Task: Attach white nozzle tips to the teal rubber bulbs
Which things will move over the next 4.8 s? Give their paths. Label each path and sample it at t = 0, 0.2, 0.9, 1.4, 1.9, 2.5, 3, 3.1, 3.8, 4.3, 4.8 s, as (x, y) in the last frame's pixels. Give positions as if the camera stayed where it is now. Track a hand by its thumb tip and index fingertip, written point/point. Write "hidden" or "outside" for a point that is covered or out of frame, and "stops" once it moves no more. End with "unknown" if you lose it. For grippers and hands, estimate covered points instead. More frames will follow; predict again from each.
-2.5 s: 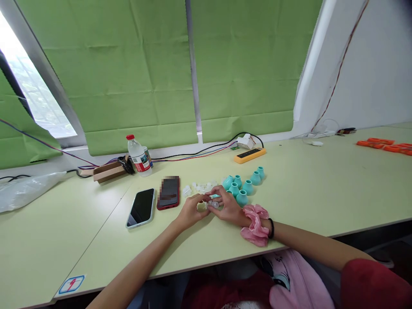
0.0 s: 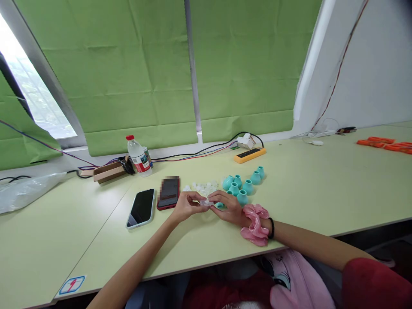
teal rubber bulb: (220, 203) (220, 203) (218, 198) (216, 195) (217, 187) (220, 189) (219, 197) (219, 197) (220, 198) (217, 204) (218, 204)
left hand: (209, 210)/(206, 203) (210, 210)/(206, 204) (209, 207)/(203, 203) (209, 206)/(209, 197) (203, 196)/(205, 193) (204, 201)/(204, 195) (203, 195)/(206, 195) (203, 196)/(205, 194) (206, 201)/(209, 201) (206, 207)/(207, 208) (209, 209)/(209, 209)
right hand: (211, 206)/(209, 204) (211, 206)/(208, 204) (214, 200)/(213, 187) (213, 201)/(211, 186) (216, 193)/(221, 183) (215, 193)/(220, 183) (212, 201)/(213, 193) (212, 201)/(213, 194) (212, 201)/(214, 194) (213, 206)/(210, 200) (212, 207)/(210, 202)

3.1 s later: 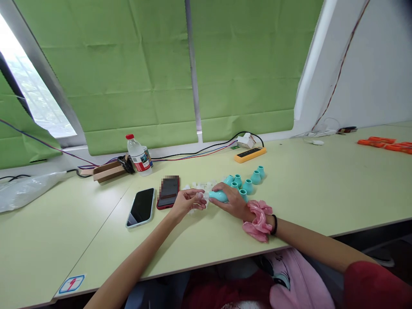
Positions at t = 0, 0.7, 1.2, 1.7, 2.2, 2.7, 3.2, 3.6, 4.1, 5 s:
left hand: (203, 195)/(205, 193) (206, 201)/(209, 201) (206, 206)/(207, 207) (209, 208)/(209, 209) (210, 209)/(213, 204) (210, 210)/(214, 200) (208, 207)/(213, 195) (201, 205)/(207, 201) (202, 194)/(202, 193) (197, 189)/(196, 195)
right hand: (212, 200)/(213, 193) (212, 201)/(214, 194) (213, 205)/(209, 199) (211, 207)/(210, 201) (212, 212)/(211, 202) (213, 213)/(212, 204) (210, 207)/(209, 198) (213, 202)/(212, 194) (213, 202)/(212, 196) (211, 203)/(211, 200)

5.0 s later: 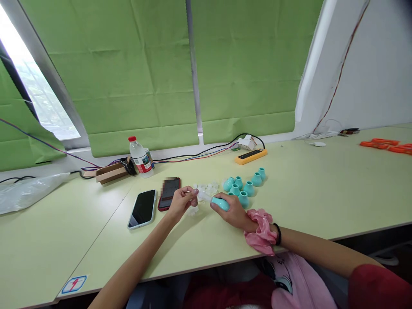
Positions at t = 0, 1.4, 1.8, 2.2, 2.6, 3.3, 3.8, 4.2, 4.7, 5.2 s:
teal rubber bulb: (220, 203) (219, 211) (220, 210) (221, 210) (219, 201) (193, 175) stops
clear plastic nozzle base: (207, 198) (206, 207) (207, 207) (207, 208) (208, 195) (191, 167) stops
white nozzle tip: (198, 194) (201, 205) (202, 206) (203, 207) (201, 192) (189, 162) (192, 162) stops
translucent plastic nozzle piece: (194, 211) (194, 211) (194, 211) (194, 211) (194, 211) (194, 211) (194, 211) (194, 211) (195, 219) (198, 203)
left hand: (198, 191)/(196, 196) (200, 206)/(204, 203) (201, 206)/(206, 203) (202, 204)/(206, 203) (206, 194)/(208, 195) (194, 164)/(189, 164) (199, 196)/(206, 192) (202, 199)/(204, 199) (193, 227)/(195, 219) (191, 203)/(199, 196)
right hand: (212, 205)/(212, 202) (212, 213)/(211, 206) (211, 213)/(212, 207) (211, 211)/(211, 207) (212, 203)/(210, 197) (213, 210)/(209, 199) (206, 210)/(199, 194) (211, 206)/(204, 201) (212, 205)/(206, 198) (211, 201)/(205, 195)

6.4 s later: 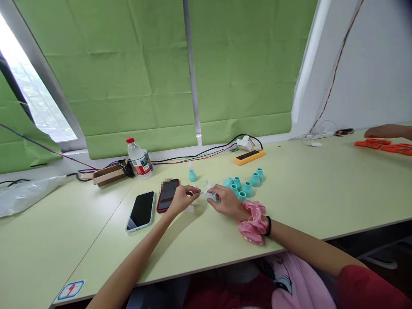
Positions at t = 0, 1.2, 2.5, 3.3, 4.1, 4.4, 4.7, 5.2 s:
teal rubber bulb: (234, 190) (234, 190) (234, 190) (234, 190) (234, 190) (230, 187) (227, 184) (226, 188)
clear plastic nozzle base: (209, 196) (210, 200) (205, 201) (206, 202) (206, 200) (202, 197) (202, 196) (201, 192)
right hand: (209, 199)/(207, 194) (208, 204)/(205, 199) (205, 205)/(204, 199) (205, 205)/(204, 199) (205, 204)/(205, 199) (209, 198)/(207, 189) (221, 184)/(222, 180) (230, 190)/(227, 185)

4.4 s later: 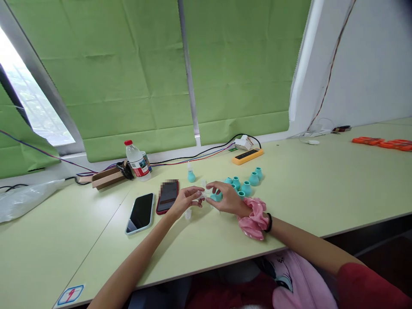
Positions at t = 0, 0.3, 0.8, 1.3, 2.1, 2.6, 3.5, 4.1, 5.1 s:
teal rubber bulb: (229, 187) (225, 184) (225, 188) (212, 196) (203, 207) (194, 203) (192, 202) (196, 202) (193, 198)
clear plastic nozzle base: (201, 197) (200, 197) (200, 193) (194, 189) (203, 196) (205, 197) (203, 200) (207, 201) (203, 194)
left hand: (202, 194)/(205, 192) (202, 194)/(206, 193) (202, 193)/(206, 189) (198, 187)/(201, 184) (201, 193)/(201, 189) (194, 185)/(199, 198) (201, 210)/(198, 209) (204, 208)/(203, 207) (205, 201)/(202, 199)
right hand: (208, 199)/(206, 189) (220, 184)/(220, 180) (229, 190)/(225, 185) (213, 193)/(213, 189) (204, 200)/(205, 191) (206, 200)/(206, 195) (206, 205)/(204, 200) (207, 205)/(205, 202) (205, 204)/(209, 196)

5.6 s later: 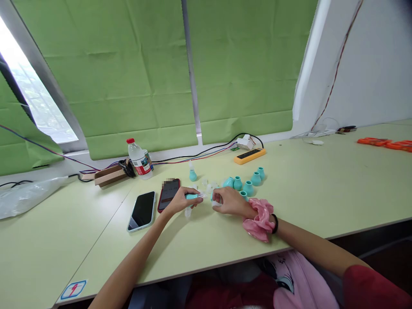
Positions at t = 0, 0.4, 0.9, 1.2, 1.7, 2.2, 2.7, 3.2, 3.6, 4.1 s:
teal rubber bulb: (191, 197) (192, 199) (192, 200) (193, 199) (196, 201) (195, 208) (200, 205) (227, 164) (229, 172) hidden
clear plastic nozzle base: (202, 196) (204, 199) (204, 200) (205, 198) (206, 198) (206, 196) (207, 192) (226, 157) (229, 163) hidden
white nozzle tip: (215, 203) (209, 199) (209, 200) (210, 197) (210, 197) (210, 192) (210, 186) (226, 152) (229, 159) hidden
left hand: (203, 201)/(202, 200) (202, 204)/(201, 206) (202, 205)/(201, 208) (206, 203)/(203, 205) (207, 203)/(205, 204) (205, 196)/(207, 204) (204, 190)/(211, 198) (197, 204)/(198, 199) (198, 204)/(200, 201) (203, 200)/(206, 192)
right hand: (216, 206)/(215, 202) (210, 203)/(208, 196) (208, 204)/(208, 198) (211, 203)/(210, 198) (212, 200)/(210, 196) (213, 194)/(210, 196) (211, 181)/(214, 190) (224, 152)/(226, 157) (229, 161)/(229, 161) (217, 179)/(211, 172)

